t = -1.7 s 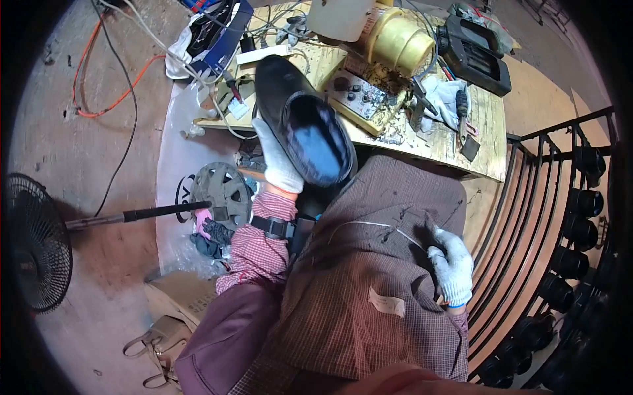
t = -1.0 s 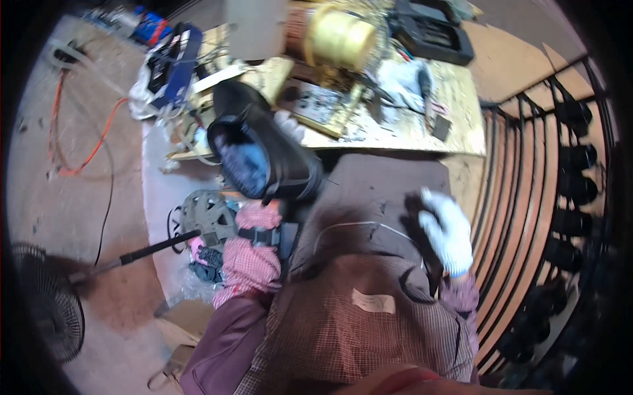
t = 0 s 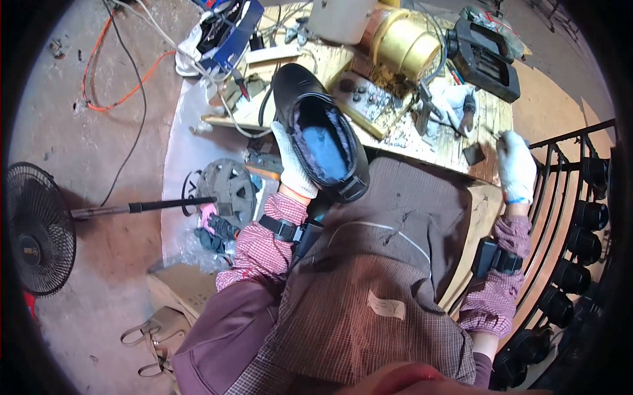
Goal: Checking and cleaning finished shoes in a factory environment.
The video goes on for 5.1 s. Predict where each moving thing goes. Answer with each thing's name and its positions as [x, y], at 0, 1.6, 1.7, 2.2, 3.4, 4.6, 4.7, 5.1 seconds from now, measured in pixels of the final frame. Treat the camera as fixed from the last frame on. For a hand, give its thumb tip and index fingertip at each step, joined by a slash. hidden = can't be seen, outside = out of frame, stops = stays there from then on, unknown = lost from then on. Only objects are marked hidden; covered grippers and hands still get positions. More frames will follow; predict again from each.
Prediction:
black leather shoe: [316, 133] [316, 171] [346, 171] [469, 390] hidden hidden hidden hidden
black leather shoe: [491, 384] [491, 384] [491, 384] [491, 384] [458, 259] [323, 92] [324, 94] [322, 104]
pink utility knife: [497, 138] [478, 149] stops
left hand: [292, 123]/[324, 113] [295, 154]/[341, 155] [288, 150]/[357, 152] [444, 177]/[453, 181] [376, 204]/[395, 175] [306, 90]/[348, 83] [304, 90]/[346, 82] [273, 105]/[291, 92]
right hand: [501, 144]/[501, 139] [447, 213]/[456, 183] [399, 269]/[393, 242] outside/[476, 389] [440, 328]/[462, 309] [448, 249]/[464, 228] [444, 251]/[460, 229] [447, 254]/[461, 232]

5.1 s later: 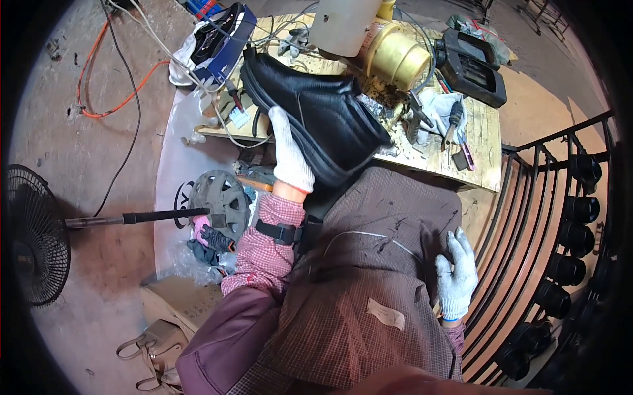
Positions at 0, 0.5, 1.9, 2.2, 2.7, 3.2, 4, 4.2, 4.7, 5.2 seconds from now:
black leather shoe: [316, 117] [291, 62] [272, 87] [318, 174] [486, 383] [507, 392] stops
black leather shoe: [511, 361] [511, 361] [511, 361] [511, 361] [511, 361] [511, 361] [373, 176] [349, 158] [325, 126] [317, 103]
left hand: [270, 117]/[286, 105] [275, 44]/[246, 61] [230, 80]/[244, 75] [273, 158]/[314, 146] [408, 173]/[425, 179] [359, 148]/[386, 155] [298, 156]/[355, 145] [288, 144]/[329, 133] [268, 110]/[300, 94] [264, 97]/[300, 89]
right hand: [442, 257]/[453, 236] [435, 248]/[447, 227] [430, 245]/[431, 226] [392, 272]/[408, 214] [484, 377]/[490, 383] [512, 363]/[519, 370] [386, 280]/[396, 249] [379, 250]/[389, 206] [434, 267]/[444, 244] [428, 258]/[438, 238]

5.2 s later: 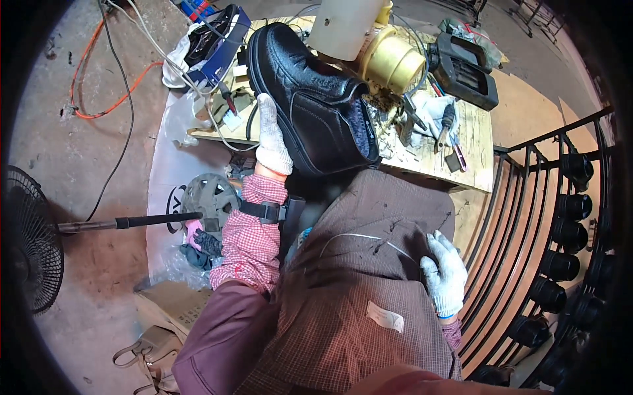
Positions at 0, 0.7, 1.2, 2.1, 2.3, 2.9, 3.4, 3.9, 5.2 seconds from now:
black leather shoe: [312, 104] [306, 106] [305, 87] [291, 116] [300, 150] [322, 139] [326, 147] [480, 277] [526, 352]
black leather shoe: [529, 331] [529, 331] [529, 331] [529, 331] [529, 331] [529, 331] [529, 331] [529, 331] [500, 293]
left hand: [259, 97]/[294, 90] [263, 79]/[291, 72] [260, 44]/[276, 35] [263, 88]/[247, 103] [266, 124]/[277, 119] [297, 132]/[328, 127] [293, 141]/[326, 133] [419, 182]/[438, 199] [344, 174]/[368, 174]
right hand: [423, 257]/[433, 237] [428, 256]/[432, 236] [430, 241]/[434, 221] [418, 243]/[422, 223] [402, 223]/[404, 195] [416, 245]/[423, 221] [409, 250]/[425, 216] [421, 324]/[439, 303] [510, 287]/[512, 289]

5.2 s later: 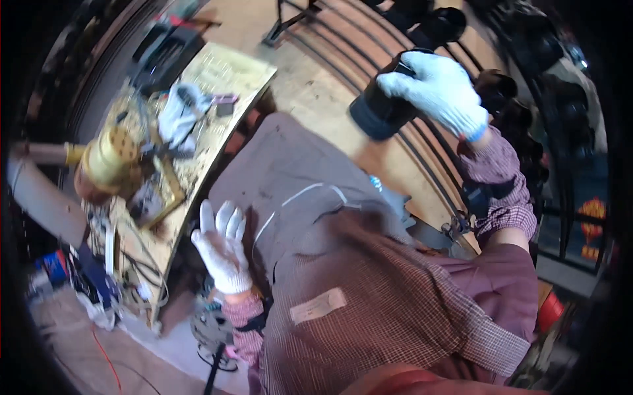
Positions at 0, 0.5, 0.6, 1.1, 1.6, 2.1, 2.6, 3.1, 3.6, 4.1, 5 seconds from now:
black leather shoe: [391, 99] [175, 284] [182, 283] [187, 282] [182, 280] [141, 249] [123, 248] [141, 255] [97, 266] [91, 274] [99, 278]
left hand: [189, 236]/[206, 204] [172, 312]/[172, 265] [171, 317]/[174, 266] [177, 314]/[180, 265] [175, 302]/[178, 256] [136, 280]/[137, 239] [129, 243]/[128, 213] [140, 264]/[145, 229] [97, 261]/[106, 267] [90, 260]/[102, 277] [99, 270]/[108, 277]
right hand: [382, 87]/[396, 80] [204, 272]/[182, 263] [178, 221]/[166, 209] [194, 82]/[183, 85] [180, 183]/[163, 178] [209, 154]/[202, 151] [264, 142]/[258, 139] [273, 158]/[260, 152] [278, 159]/[265, 152] [246, 183]/[221, 179] [307, 185]/[291, 176]

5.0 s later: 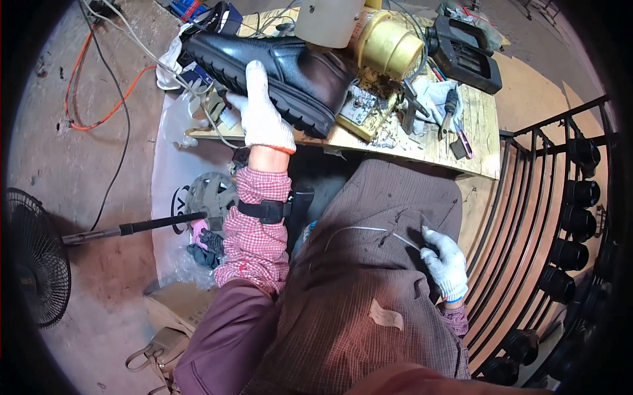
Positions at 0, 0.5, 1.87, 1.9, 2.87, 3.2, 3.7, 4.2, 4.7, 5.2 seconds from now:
black leather shoe: [272, 79] [284, 111] [542, 319] stops
black leather shoe: [557, 284] [557, 284] [557, 284] [557, 284] [331, 140] [309, 90] [303, 91] [278, 58] [305, 107] [295, 149]
left hand: [251, 64]/[235, 74] [263, 105]/[259, 102] [355, 161]/[387, 160] [349, 159]/[382, 157] [270, 141]/[315, 124] [254, 90]/[288, 77] [255, 85]/[285, 76] [244, 43]/[259, 41] [273, 101]/[294, 89] [262, 141]/[315, 122]
right hand: [423, 251]/[426, 235] [354, 183]/[328, 161] [553, 298]/[561, 302] [558, 289]/[567, 293] [406, 255]/[419, 209] [443, 259]/[461, 232] [440, 243]/[450, 218] [438, 234]/[446, 208] [338, 176]/[318, 156] [428, 244]/[433, 227]

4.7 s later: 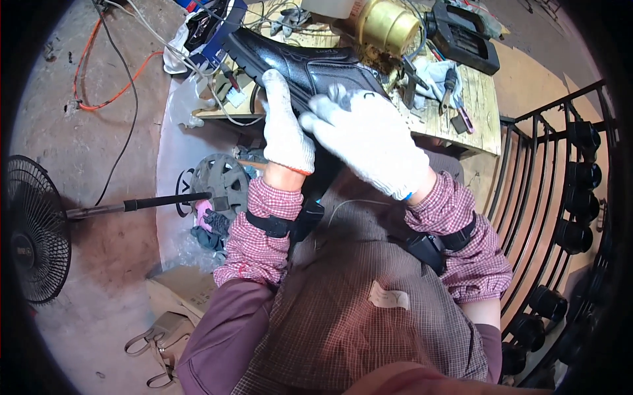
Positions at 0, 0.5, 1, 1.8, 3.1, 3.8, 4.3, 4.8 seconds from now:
black leather shoe: [307, 77] [297, 117] [315, 73] [440, 162] [551, 297] stops
black leather shoe: [573, 236] [573, 236] [573, 236] [573, 236] [540, 216] [319, 105] [308, 77] [298, 86]
left hand: [276, 74]/[295, 66] [265, 115]/[316, 96] [290, 80]/[316, 66] [332, 120]/[374, 121] [390, 160]/[401, 154] [272, 105]/[311, 92] [293, 76]/[329, 66] [284, 79]/[324, 57]
right hand: [339, 143]/[319, 123] [431, 218]/[436, 201] [432, 220]/[436, 203] [414, 241]/[407, 219] [549, 209]/[551, 215] [439, 213]/[455, 180] [439, 215]/[449, 189] [432, 219]/[442, 193]

